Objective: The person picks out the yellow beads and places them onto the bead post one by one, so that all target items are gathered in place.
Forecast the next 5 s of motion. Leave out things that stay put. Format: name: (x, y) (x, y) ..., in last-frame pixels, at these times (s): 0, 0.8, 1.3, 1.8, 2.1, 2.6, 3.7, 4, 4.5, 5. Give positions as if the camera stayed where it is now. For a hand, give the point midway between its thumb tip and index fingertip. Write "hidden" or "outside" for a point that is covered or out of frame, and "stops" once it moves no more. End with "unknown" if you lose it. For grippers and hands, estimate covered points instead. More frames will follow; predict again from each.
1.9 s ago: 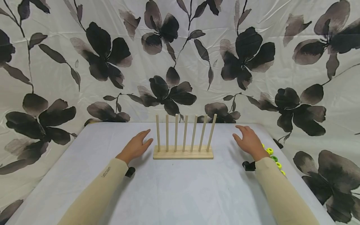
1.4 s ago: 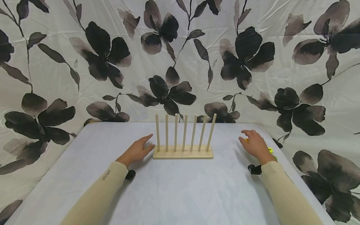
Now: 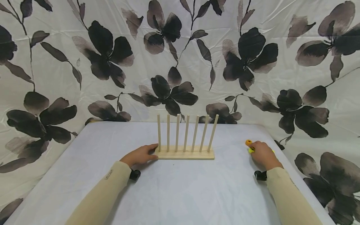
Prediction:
yellow bead: (251, 151) (247, 146) (242, 143) (237, 136) (234, 132) (232, 128) (223, 113) (217, 110) (206, 108) (197, 108)
right hand: (244, 149) (239, 146) (233, 142) (229, 135) (226, 131) (224, 128) (216, 113) (210, 110) (199, 109) (190, 108)

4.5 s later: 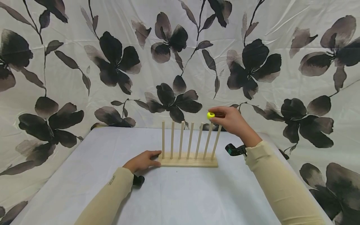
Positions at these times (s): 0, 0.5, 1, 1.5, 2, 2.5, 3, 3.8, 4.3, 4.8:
yellow bead: (211, 115) (202, 114) (191, 115) (183, 115) (175, 115) (169, 116) (165, 118) (164, 120) (164, 157) (164, 157)
right hand: (203, 115) (195, 114) (185, 115) (177, 115) (169, 115) (162, 117) (159, 119) (158, 120) (157, 121) (160, 119)

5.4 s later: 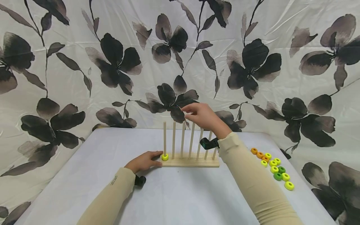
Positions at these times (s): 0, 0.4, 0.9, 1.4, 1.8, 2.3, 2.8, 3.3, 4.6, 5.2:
right hand: (178, 113) (190, 113) (206, 115) (217, 121) (224, 127) (233, 136) (240, 144) (246, 151) (253, 158) (253, 161)

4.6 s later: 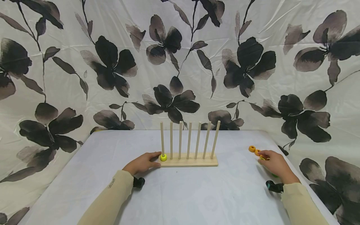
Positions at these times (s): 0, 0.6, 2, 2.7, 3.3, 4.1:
yellow bead: (262, 161) (260, 161) (252, 159) (244, 158) (239, 157) (228, 151)
right hand: (251, 157) (251, 159) (242, 158) (235, 157) (230, 156) (220, 151)

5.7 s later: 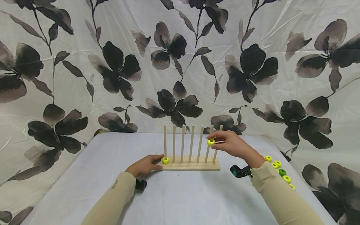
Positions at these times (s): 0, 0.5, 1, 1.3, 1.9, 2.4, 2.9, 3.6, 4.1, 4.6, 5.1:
yellow bead: (211, 142) (202, 136) (193, 131) (189, 128) (180, 123) (174, 121) (169, 121) (165, 123) (165, 124) (165, 126) (166, 157)
right hand: (203, 143) (194, 137) (186, 132) (181, 128) (173, 123) (167, 121) (162, 121) (159, 123) stops

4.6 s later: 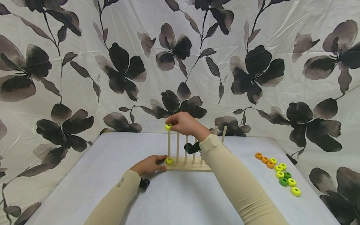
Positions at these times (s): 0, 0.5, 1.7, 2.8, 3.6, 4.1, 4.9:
yellow bead: (169, 127) (169, 158) stops
right hand: (163, 126) (163, 125) (191, 121) (226, 121) (247, 137) (256, 147) (270, 159)

